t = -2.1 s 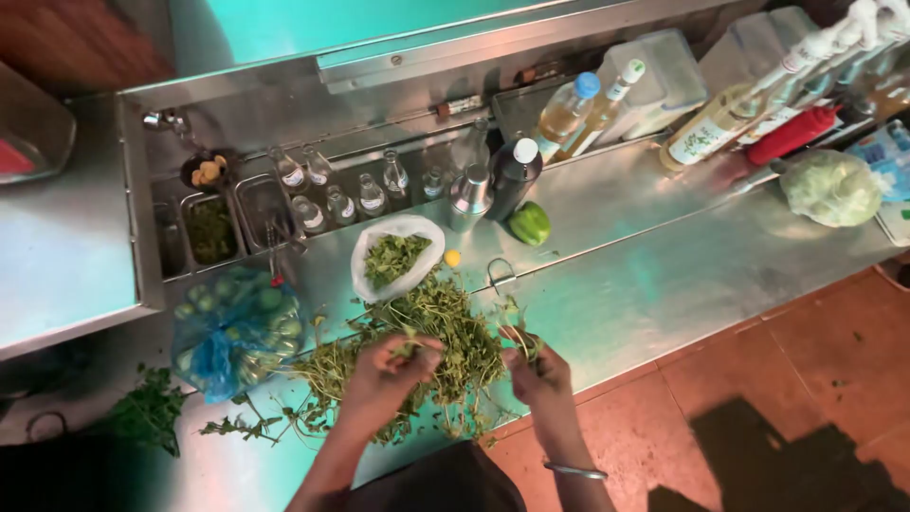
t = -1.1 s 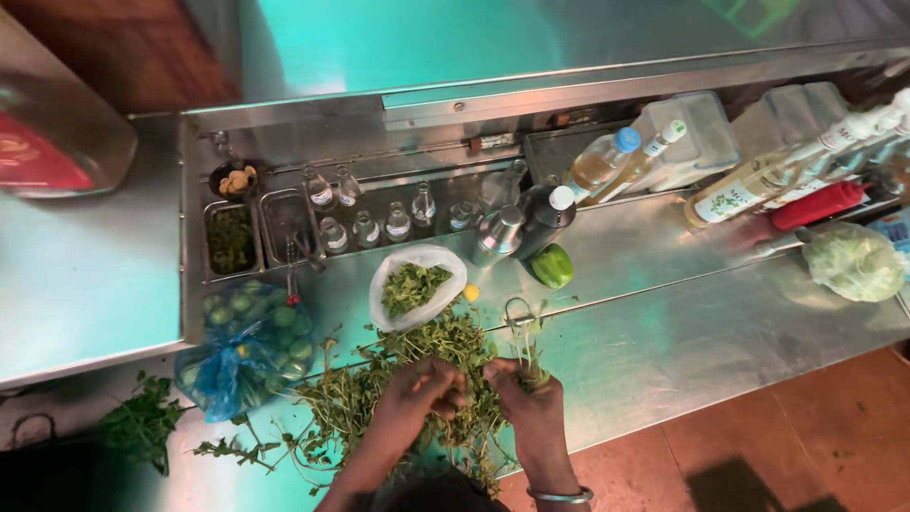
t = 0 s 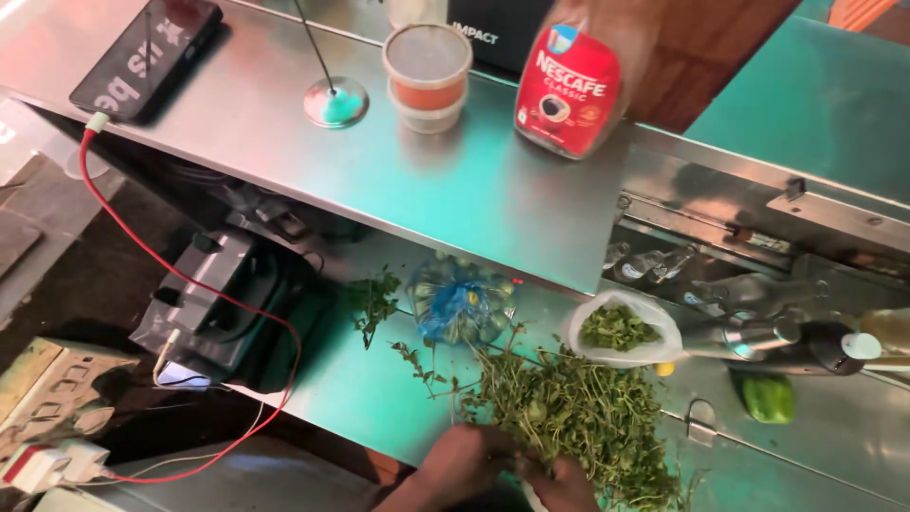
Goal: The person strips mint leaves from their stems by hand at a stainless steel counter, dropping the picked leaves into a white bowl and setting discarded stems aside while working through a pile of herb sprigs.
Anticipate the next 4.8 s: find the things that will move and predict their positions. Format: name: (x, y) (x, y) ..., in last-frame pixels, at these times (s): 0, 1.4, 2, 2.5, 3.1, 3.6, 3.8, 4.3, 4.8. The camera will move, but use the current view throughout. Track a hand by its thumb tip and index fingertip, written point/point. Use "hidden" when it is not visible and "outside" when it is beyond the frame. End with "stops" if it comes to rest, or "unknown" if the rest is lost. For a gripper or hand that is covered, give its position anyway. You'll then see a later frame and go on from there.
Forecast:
thin mint sprig: hidden (684, 477) (668, 483) outside outside (744, 495) (744, 495) (744, 495) hidden
bunch of mint sprigs: hidden hidden hidden hidden hidden hidden hidden (650, 421) (711, 445)
left hand: (513, 468)/(520, 457) (346, 346)/(342, 351) (446, 394)/(442, 383) (709, 508)/(724, 508) (683, 500)/(690, 483) (581, 444)/(587, 439) (563, 435)/(564, 452) (616, 437)/(611, 434) (573, 416)/(580, 410)
right hand: (524, 463)/(522, 458) (652, 470)/(660, 478) (635, 481)/(637, 465) outside outside outside/(793, 495) (708, 478)/(713, 470) (644, 452)/(660, 445) (717, 484)/(714, 479)

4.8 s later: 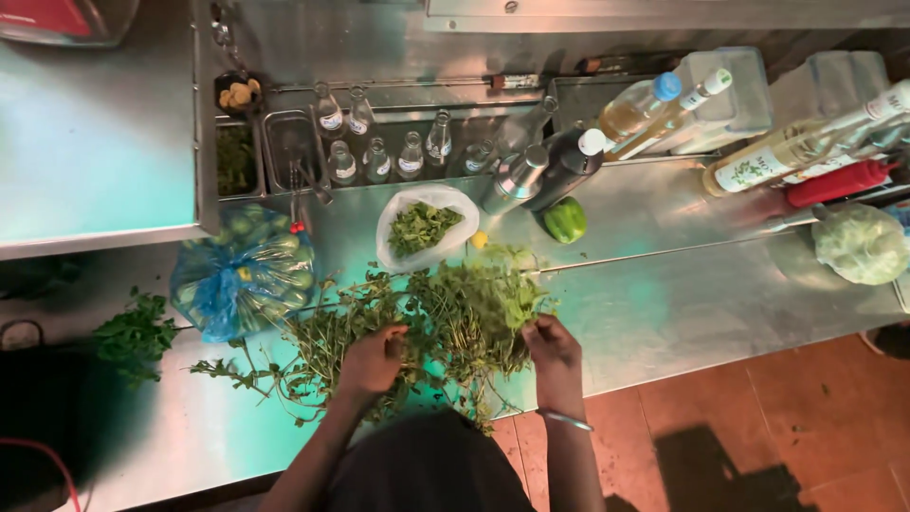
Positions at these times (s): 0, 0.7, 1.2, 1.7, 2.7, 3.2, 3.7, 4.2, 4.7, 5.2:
bunch of mint sprigs: (509, 299) (520, 319) (529, 322) (546, 329) (541, 317) (565, 326) (563, 324) (574, 321) (564, 317) (578, 315)
left hand: (399, 337)/(406, 327) (415, 320)/(416, 313) (430, 215)/(445, 218) (473, 222)/(454, 197) (500, 323)/(490, 314) (469, 318)/(460, 314) (500, 321)/(495, 312) (439, 280)/(441, 276) (488, 337)/(484, 329) (481, 348)/(479, 345)
right hand: (522, 327)/(520, 323) (520, 345)/(521, 333) (524, 355)/(526, 338) (548, 348)/(544, 340) (547, 328)/(522, 325) (531, 331)/(530, 324) (508, 330)/(506, 324) (524, 326)/(526, 316) (495, 325)/(499, 311) (522, 317)/(519, 314)

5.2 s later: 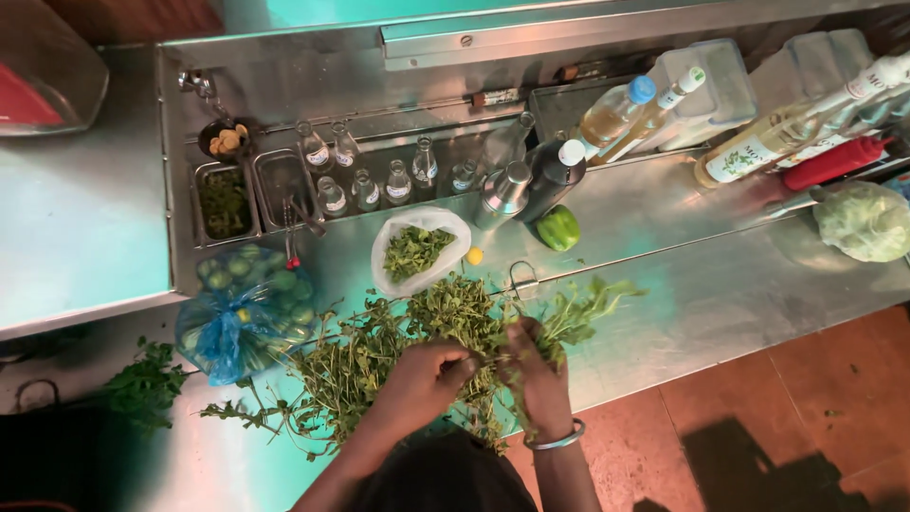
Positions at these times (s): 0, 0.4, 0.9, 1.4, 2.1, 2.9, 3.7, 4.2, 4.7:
bunch of mint sprigs: (566, 324) (549, 334) (542, 336) (496, 350) (495, 349) (477, 344) (484, 339) (465, 325) (427, 346)
left hand: (471, 368)/(470, 364) (477, 361)/(478, 333) (431, 365)/(436, 362) (453, 396)/(463, 380) (471, 318)/(476, 296) (462, 342)/(458, 332) (415, 343)/(420, 308) (193, 425)/(172, 391) (387, 377)/(360, 325)
right hand: (510, 332)/(507, 329) (492, 345)/(490, 341) (501, 346)/(500, 356) (483, 401)/(479, 389) (503, 384)/(514, 353) (506, 378)/(504, 347) (530, 385)/(520, 353) (512, 355)/(499, 326) (486, 373)/(481, 341)

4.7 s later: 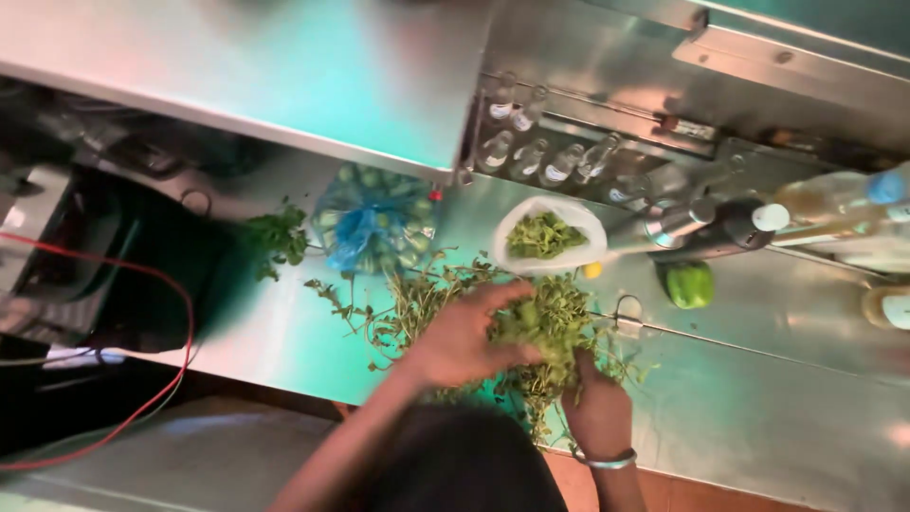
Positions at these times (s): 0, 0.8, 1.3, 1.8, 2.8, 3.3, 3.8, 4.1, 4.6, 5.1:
bunch of mint sprigs: (549, 333) (628, 390) (575, 342) (555, 353) hidden hidden hidden (645, 367) (562, 345) (570, 334)
left hand: (526, 343)/(518, 285) (501, 329)/(505, 316) (542, 357)/(550, 337) (516, 310)/(522, 294) unknown
right hand: (576, 385)/(585, 354) (610, 413)/(626, 375) (585, 379)/(605, 344) (598, 376)/(599, 349) unknown

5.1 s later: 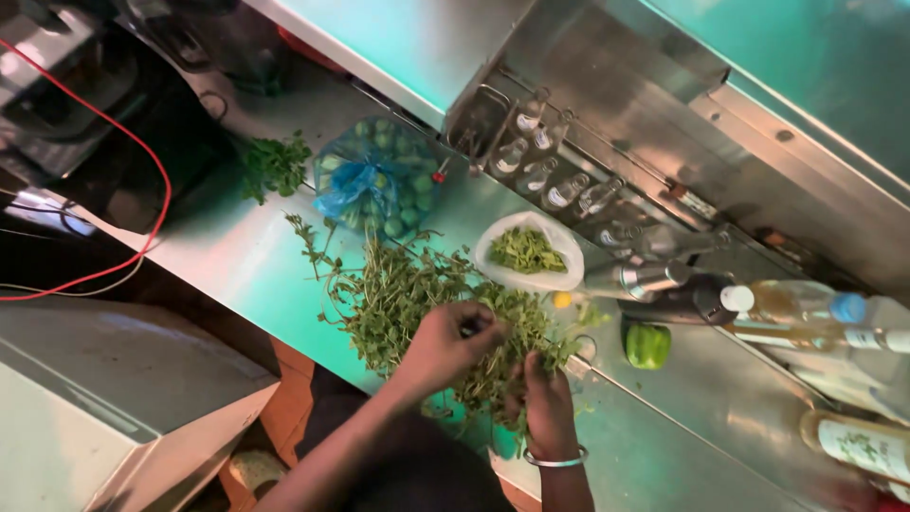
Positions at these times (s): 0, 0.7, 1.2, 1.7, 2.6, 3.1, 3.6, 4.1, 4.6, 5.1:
bunch of mint sprigs: (552, 353) (559, 364) (552, 368) (520, 354) (517, 359) (517, 354) (510, 355) (528, 362) (587, 371) (615, 440)
left hand: (505, 334)/(493, 340) (516, 322)/(514, 284) (500, 294)/(507, 286) (515, 333)/(527, 320) (512, 338)/(497, 321) (494, 346)/(494, 331) (497, 342)/(486, 330) (425, 275)/(418, 275) (369, 235)/(372, 236) (588, 279)/(578, 251)
right hand: (534, 356)/(518, 364) (532, 372)/(520, 401) (538, 376)/(530, 403) (532, 383)/(534, 368) (528, 380)/(538, 357) (533, 377)/(543, 360) (526, 378)/(537, 366) (541, 385)/(550, 371) (571, 379)/(563, 388) (623, 419)/(608, 412)

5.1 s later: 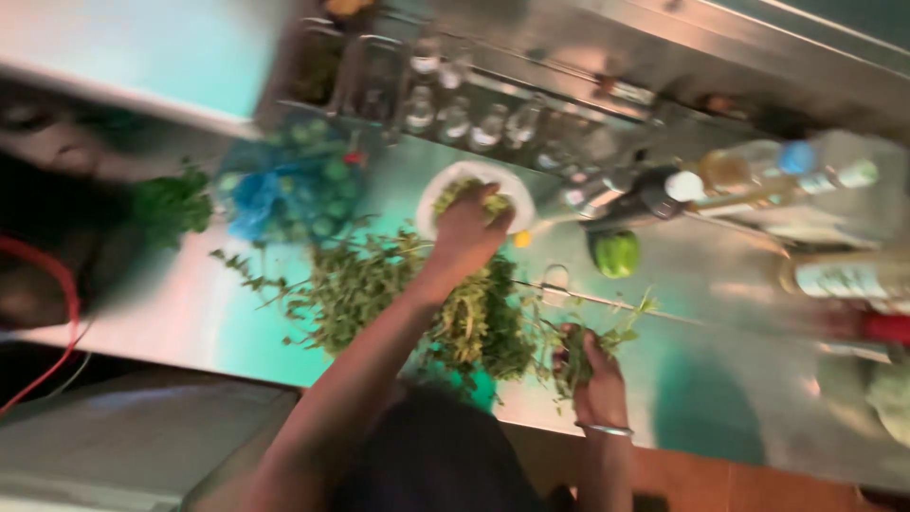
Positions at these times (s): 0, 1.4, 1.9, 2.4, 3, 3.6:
bunch of mint sprigs: (594, 348) (559, 321) stops
leafy mint bunch: hidden (499, 304) (473, 312) (472, 313) (408, 288) (464, 301)
left hand: (511, 218)/(494, 192) (490, 321)/(460, 265) (443, 340)/(441, 330) (460, 347)/(457, 335) (385, 314)/(386, 302) (443, 325)/(439, 311)
right hand: (589, 336)/(574, 333) (543, 348)/(545, 332) (509, 352)/(504, 336) (480, 374)/(480, 353) (504, 354)/(503, 346) (493, 351)/(493, 334)

